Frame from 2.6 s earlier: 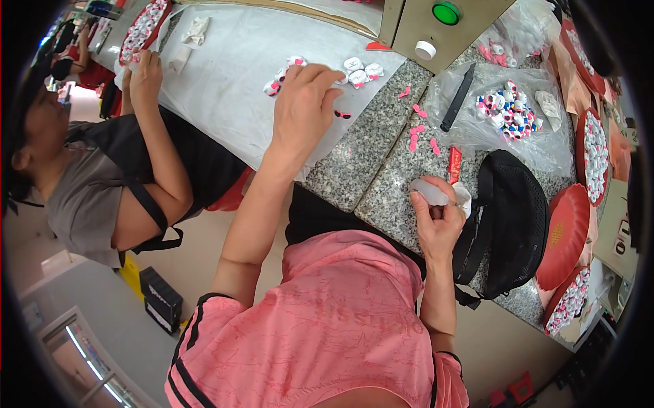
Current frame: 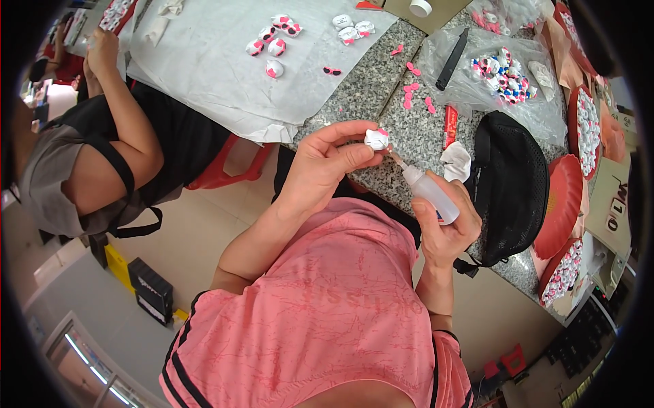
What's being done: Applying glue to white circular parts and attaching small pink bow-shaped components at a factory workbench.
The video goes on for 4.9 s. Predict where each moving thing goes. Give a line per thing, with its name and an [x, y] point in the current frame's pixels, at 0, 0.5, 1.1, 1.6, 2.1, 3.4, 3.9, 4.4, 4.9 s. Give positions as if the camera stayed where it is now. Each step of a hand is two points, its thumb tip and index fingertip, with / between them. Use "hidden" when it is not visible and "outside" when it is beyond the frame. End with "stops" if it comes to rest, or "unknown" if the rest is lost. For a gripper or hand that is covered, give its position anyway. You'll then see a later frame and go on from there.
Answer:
translucent glue bottle: [430, 194] [430, 195] [430, 196] [430, 197] hidden [456, 177] [441, 179] [493, 210] [461, 193]
white cat head with pink bow: [377, 139] [377, 138] [378, 138] [378, 137] [378, 137] [370, 135] [330, 52] [309, 55] [309, 55]

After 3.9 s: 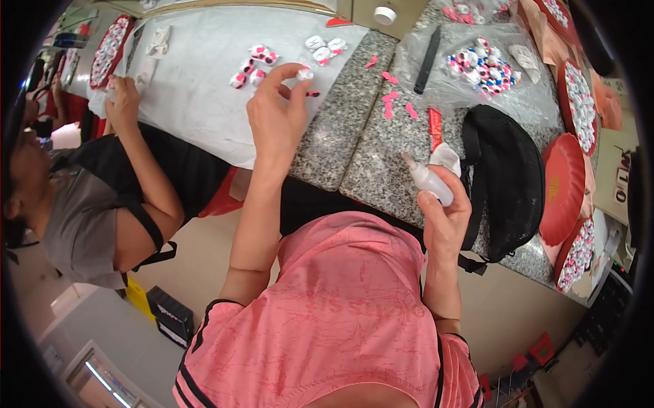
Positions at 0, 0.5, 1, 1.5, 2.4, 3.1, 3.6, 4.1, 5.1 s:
translucent glue bottle: [429, 182] [486, 204] [452, 192] [454, 197] [381, 233] [385, 216] [385, 214] [386, 214] [436, 210]
white cat head with pink bow: [305, 74] [285, 82] stops
small blade in red wrapper: [435, 128] [435, 128] [435, 128] [417, 137] [332, 222] [356, 200] [357, 199] [358, 199] [435, 130]
left hand: [304, 90]/[298, 74] [419, 146]/[415, 138] [424, 136]/[419, 119] [407, 143]/[405, 128] [351, 221]/[330, 231] [367, 204]/[362, 207] [368, 202]/[359, 210] [371, 204]/[359, 212] [358, 127]/[355, 99]
right hand: [422, 192]/[433, 164] [476, 216]/[490, 187] [458, 204]/[458, 175] [454, 208]/[453, 181] [383, 241]/[381, 221] [384, 222]/[382, 207] [384, 221]/[383, 206] [384, 220]/[383, 205] [438, 223]/[436, 192]

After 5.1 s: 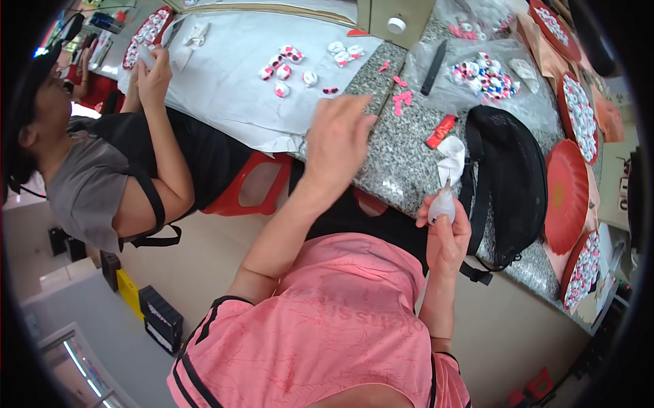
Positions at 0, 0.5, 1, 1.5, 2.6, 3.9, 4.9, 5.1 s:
translucent glue bottle: [442, 205] [421, 155] [435, 159] [436, 166] [423, 174] stops
white cat head with pink bow: [310, 79] [315, 81] [351, 125] [353, 130] [362, 135] [366, 136] [362, 131] [361, 131]
left hand: [371, 121]/[369, 94] [316, 92]/[315, 69] [357, 139]/[355, 110] [352, 142]/[352, 118] [359, 148]/[360, 122] [364, 150]/[365, 126] [359, 143]/[360, 122] [359, 144]/[360, 123]
right hand: [444, 216]/[442, 189] [424, 165]/[423, 142] [437, 165]/[435, 144] [434, 171]/[436, 154] [409, 182]/[422, 158] stops

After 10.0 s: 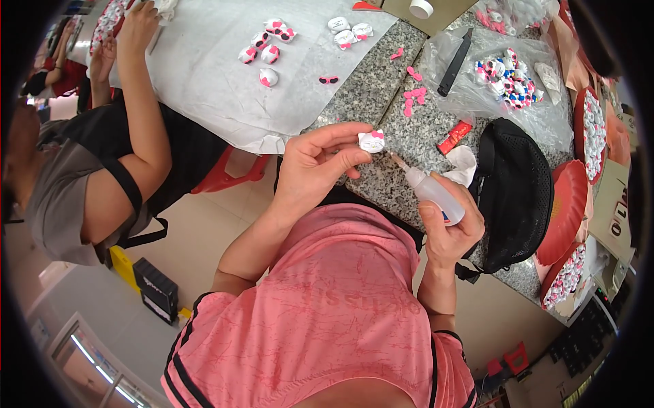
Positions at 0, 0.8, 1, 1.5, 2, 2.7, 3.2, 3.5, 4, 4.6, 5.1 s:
translucent glue bottle: [434, 195] [429, 156] [430, 146] stops
white cat head with pink bow: hidden [365, 144] [354, 144] [354, 143] [330, 142] [357, 156] [366, 162] [364, 165] [366, 165] [373, 171] [373, 180]
miniature pink sunglasses: [328, 81] [328, 81] [328, 81] [328, 81] [324, 77] [365, 171] [366, 173] [364, 174] [369, 173] [377, 179] [375, 183]
right hand: [416, 203]/[439, 175] [418, 162]/[437, 147] [419, 154]/[436, 142] [466, 123]/[466, 109] [340, 75]/[340, 64] [382, 175]/[381, 158] [380, 174]/[384, 162] [379, 177]/[383, 168] [381, 178]/[386, 170] [377, 185]/[383, 160] [379, 187]/[384, 169]

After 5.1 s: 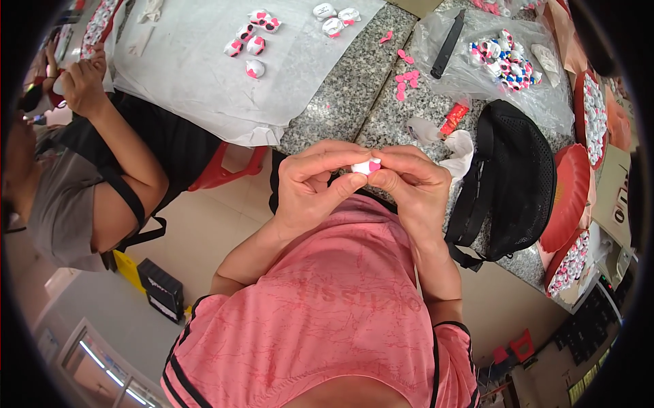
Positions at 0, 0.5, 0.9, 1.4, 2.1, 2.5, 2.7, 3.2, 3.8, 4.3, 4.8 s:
left hand: [363, 180]/[368, 156] [358, 183]/[366, 159] [355, 176]/[366, 151] [364, 175]/[376, 145] [360, 175]/[374, 155] [363, 175]/[376, 152] [363, 176]/[376, 150] [365, 174]/[379, 146] [363, 175]/[378, 152] stops

